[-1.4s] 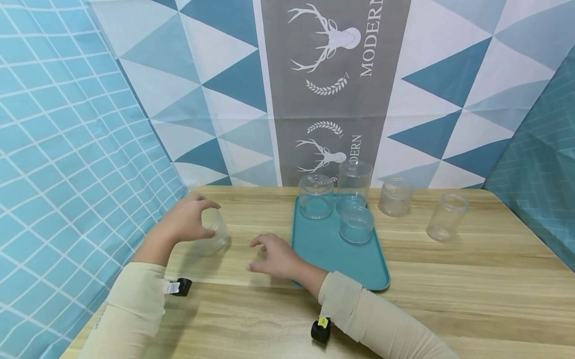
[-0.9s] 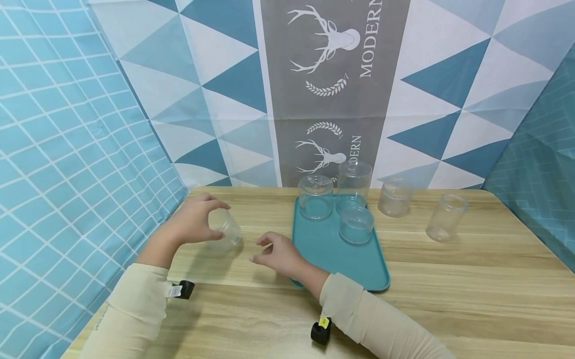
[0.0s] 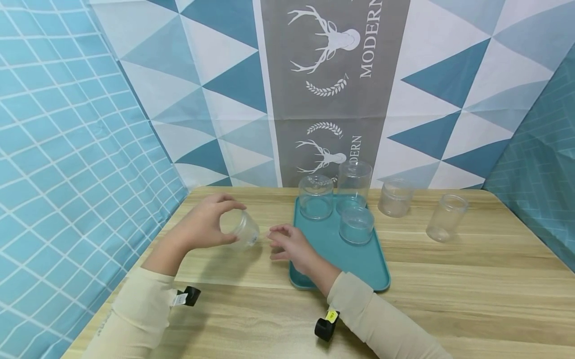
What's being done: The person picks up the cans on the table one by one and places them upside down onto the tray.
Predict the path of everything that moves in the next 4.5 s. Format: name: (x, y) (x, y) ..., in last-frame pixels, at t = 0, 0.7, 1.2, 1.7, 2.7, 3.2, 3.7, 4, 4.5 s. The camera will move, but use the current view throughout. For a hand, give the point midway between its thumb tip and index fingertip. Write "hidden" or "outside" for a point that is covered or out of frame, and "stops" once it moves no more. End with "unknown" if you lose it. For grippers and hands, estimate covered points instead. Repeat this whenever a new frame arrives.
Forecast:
medium clear plastic can with sticker: (240, 226) (253, 228) (265, 231) (268, 231) (278, 224) (286, 224) (301, 222) (308, 217) (313, 212)
left hand: (235, 224) (248, 227) (258, 229) (263, 229) (262, 228) (259, 227) (261, 232) (266, 239) (281, 253)
right hand: (263, 233) (271, 226) (271, 219) (274, 218) (292, 213) (298, 211) (305, 207) (308, 202) (308, 202)

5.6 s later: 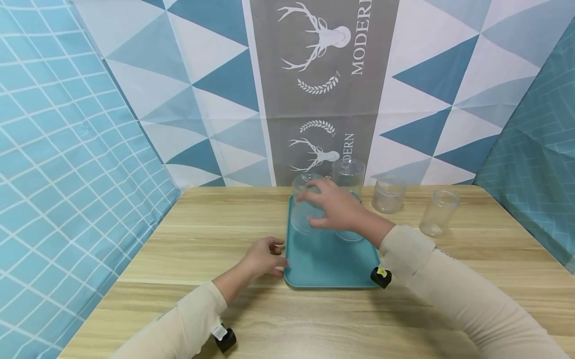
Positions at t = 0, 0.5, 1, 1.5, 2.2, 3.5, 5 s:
medium clear plastic can with sticker: (310, 209) (310, 212) (310, 222) stops
left hand: (282, 255) (279, 258) (280, 257) (281, 257) (280, 257) (287, 260) (326, 277)
right hand: (298, 210) (295, 215) (293, 223) (290, 228) (290, 226) (319, 224) (388, 219)

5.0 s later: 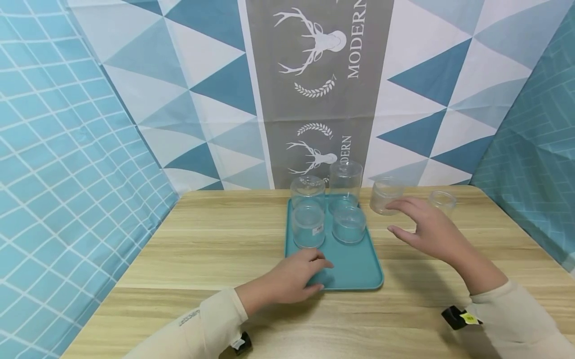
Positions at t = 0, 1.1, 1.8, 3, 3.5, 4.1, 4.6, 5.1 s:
left hand: (324, 279) (347, 281) (365, 276) (387, 265) (397, 260) (397, 259) (399, 253) (399, 246)
right hand: (386, 220) (416, 212) (428, 207) (431, 203) (430, 206) (432, 210) (432, 212) (433, 216)

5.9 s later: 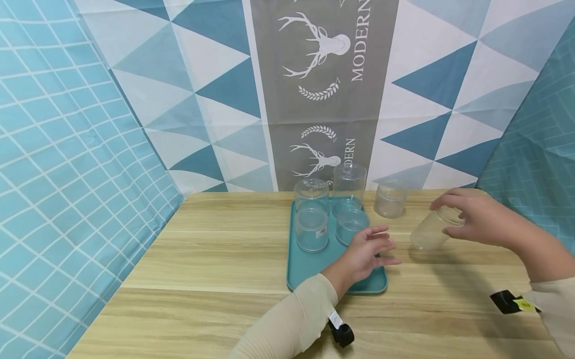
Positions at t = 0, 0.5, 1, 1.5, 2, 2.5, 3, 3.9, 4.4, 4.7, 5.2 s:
tall narrow clear plastic can: (435, 228) (424, 230) (414, 233) (405, 230) (398, 230) (392, 235) (378, 242) (342, 247) (323, 250) (315, 249) (309, 252)
left hand: (390, 236) (389, 231) (389, 237) (380, 231) (374, 232) (366, 234) (354, 238) (316, 239) (301, 238) (298, 237) (307, 243)
right hand: (436, 223) (425, 227) (412, 232) (411, 224) (430, 211) (424, 219) (399, 238) (379, 249) (375, 254) stops

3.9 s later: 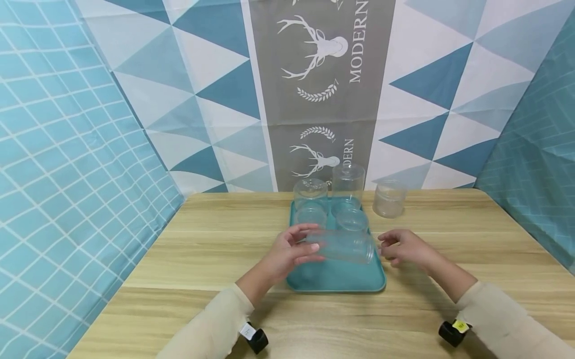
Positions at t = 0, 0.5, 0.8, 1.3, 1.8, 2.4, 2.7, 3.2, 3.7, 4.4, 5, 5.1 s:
tall narrow clear plastic can: (340, 246) (321, 249) (313, 248) (307, 251) stops
left hand: (314, 238) (299, 237) (296, 236) (305, 242) (310, 243) (312, 245) (313, 244) (321, 244) (346, 257) (366, 272) (373, 270) (375, 269)
right hand: (377, 248) (373, 253) (372, 253) (373, 254) (372, 254) (373, 253) (372, 253) (373, 255) (375, 258) (390, 240) (407, 218) (406, 216)

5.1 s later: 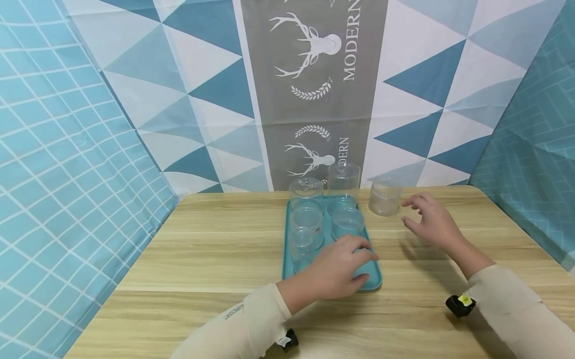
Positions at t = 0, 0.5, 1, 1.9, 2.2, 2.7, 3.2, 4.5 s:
short wide clear plastic can: (385, 197) (385, 197) (385, 197) (385, 196) (386, 199) (392, 202) (395, 205) (405, 211)
left hand: (370, 268) (374, 266) (386, 258) (389, 246) (389, 247) (390, 245) (396, 245) (387, 224)
right hand: (402, 214) (395, 203) (386, 193) (379, 186) (377, 188) (383, 194) (387, 197) (403, 208)

